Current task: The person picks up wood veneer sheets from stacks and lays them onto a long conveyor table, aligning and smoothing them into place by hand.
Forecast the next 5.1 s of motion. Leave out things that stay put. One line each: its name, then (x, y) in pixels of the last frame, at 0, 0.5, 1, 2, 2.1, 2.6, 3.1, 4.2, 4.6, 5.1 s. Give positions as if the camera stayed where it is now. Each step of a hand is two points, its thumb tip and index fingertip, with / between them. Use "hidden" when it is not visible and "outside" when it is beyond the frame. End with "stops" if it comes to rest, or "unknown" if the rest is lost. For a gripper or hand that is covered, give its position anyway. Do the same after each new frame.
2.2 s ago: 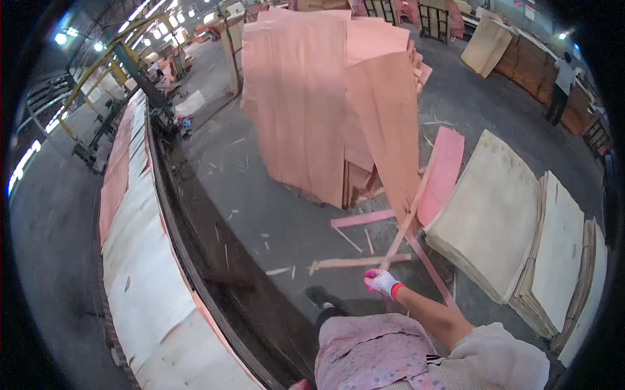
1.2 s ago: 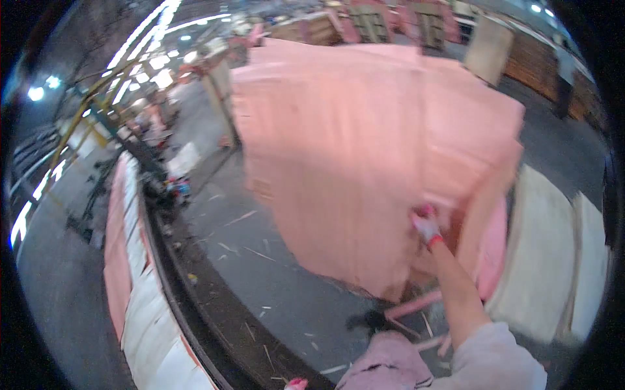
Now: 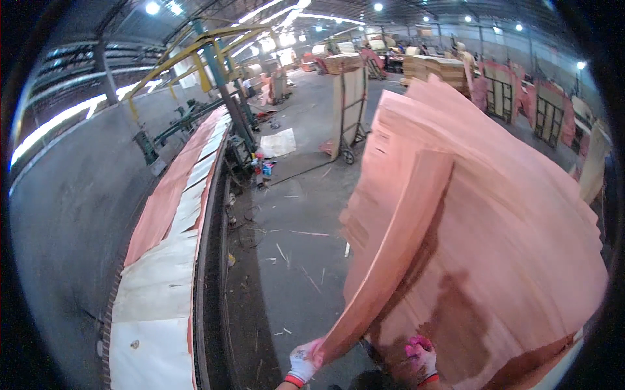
large pink veneer sheet: (400, 249) (363, 252) (219, 180) (123, 313) (129, 315) (122, 286) (131, 296) (124, 310) (128, 339) (128, 339)
flat metal knife: hidden hidden hidden (183, 295) (177, 297) (156, 283) (172, 290) (183, 292) (179, 282) (187, 291)
left hand: (320, 352)/(322, 340) (248, 298)/(249, 288) (166, 261)/(167, 258) (148, 359)/(151, 354) (157, 364)/(159, 359) (153, 358)/(156, 357) (167, 364)/(168, 360) (171, 361)/(173, 359) (168, 340)/(175, 337) (314, 363)/(313, 360)
right hand: (414, 345)/(416, 339) (355, 276)/(347, 275) (235, 205)/(231, 203) (169, 285)/(174, 294) (165, 284)/(170, 291) (148, 274)/(152, 275) (165, 278)/(168, 281) (169, 278)/(175, 282) (165, 267)/(168, 272) (172, 293)/(169, 294)

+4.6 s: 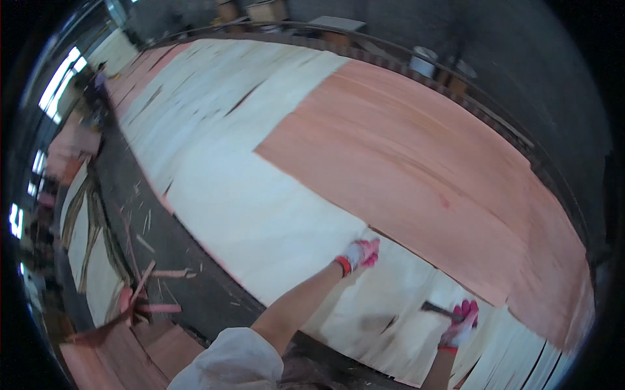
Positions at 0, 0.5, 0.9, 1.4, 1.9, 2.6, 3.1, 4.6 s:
large pink veneer sheet with split: hidden outside outside outside outside outside outside (128, 376)
flat metal knife: (442, 312) (413, 323) (389, 345) hidden hidden hidden hidden hidden
left hand: (376, 239)/(375, 252) (221, 353)/(227, 354) outside outside unknown
right hand: (477, 306)/(471, 301) (428, 301)/(434, 291) (349, 338)/(348, 329) (268, 354)/(266, 351) (297, 334)/(297, 330) (248, 333)/(248, 330) (210, 336)/(210, 332) (113, 325)/(114, 315)

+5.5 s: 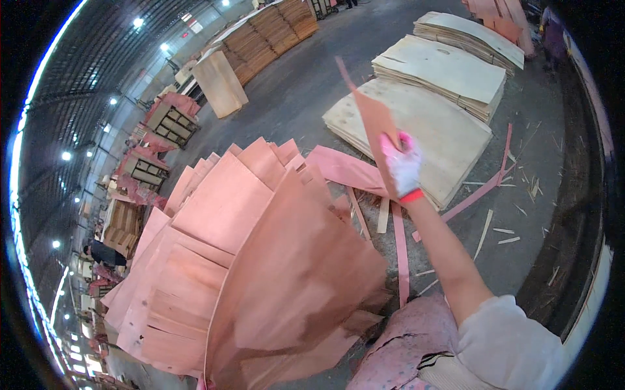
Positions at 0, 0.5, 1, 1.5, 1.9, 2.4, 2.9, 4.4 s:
large pink veneer sheet with split: (288, 283) (330, 310) (364, 351) (434, 363) hidden hidden hidden hidden
narrow salmon veneer piece: (379, 135) (300, 160) hidden hidden hidden hidden hidden hidden
left hand: (203, 388)/(202, 380) (255, 384)/(253, 379) (300, 373)/(303, 366) (349, 378)/(358, 368) (496, 342)/(510, 329) unknown
right hand: (384, 139)/(388, 135) (325, 150)/(326, 135) (372, 317)/(379, 307) (426, 322)/(423, 323) (570, 263)/(567, 247) unknown

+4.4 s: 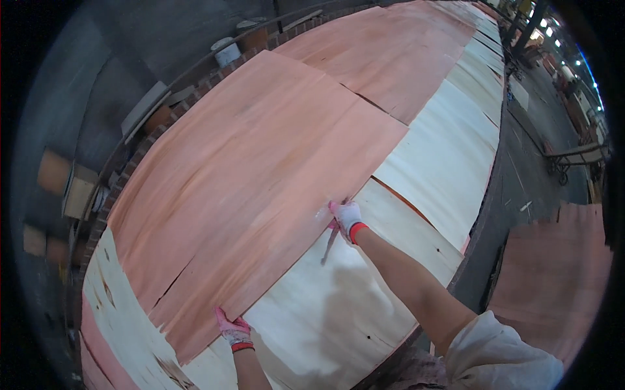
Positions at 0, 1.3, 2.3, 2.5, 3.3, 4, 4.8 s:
large pink veneer sheet with split: (249, 185) (225, 201) (223, 194) stops
pink and white work glove: hidden hidden hidden hidden outside (467, 372) (430, 374)
left hand: (215, 308)/(221, 304) (234, 315)/(235, 312) outside outside unknown
right hand: (332, 202)/(333, 203) (338, 189)/(337, 198) (372, 379)/(365, 365) outside outside (530, 343)/(532, 321) (465, 357)/(470, 334)

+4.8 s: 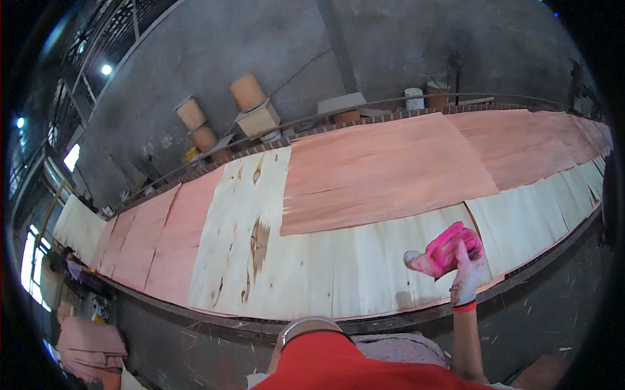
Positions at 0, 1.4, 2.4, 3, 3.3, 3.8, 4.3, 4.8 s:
pink and white work glove: (439, 253) (441, 262) (423, 270) (418, 271) (418, 275) (419, 275) (426, 281) (421, 283)
right hand: (461, 242)/(468, 233) (463, 247)/(466, 240) (440, 262)/(441, 259) (438, 262)/(440, 256) (436, 266)/(439, 261) (436, 267)/(439, 261) (445, 269)/(446, 262) (440, 270)/(441, 265)

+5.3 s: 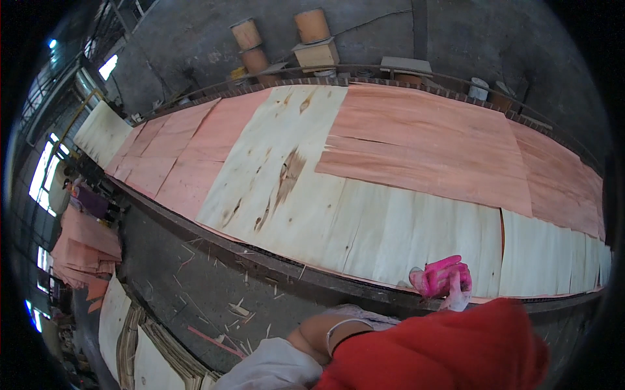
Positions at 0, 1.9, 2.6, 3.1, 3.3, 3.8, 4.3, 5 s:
pink and white work glove: (436, 278) (438, 280) (440, 281) (447, 270) (447, 271) (431, 265) (393, 238) (416, 253)
right hand: (458, 273)/(460, 268) (458, 276)/(458, 271) (463, 276)/(469, 260) (481, 273)/(486, 262) (484, 275)/(487, 267) (470, 276)/(475, 263) (460, 274)/(457, 269) (449, 262)/(441, 259)

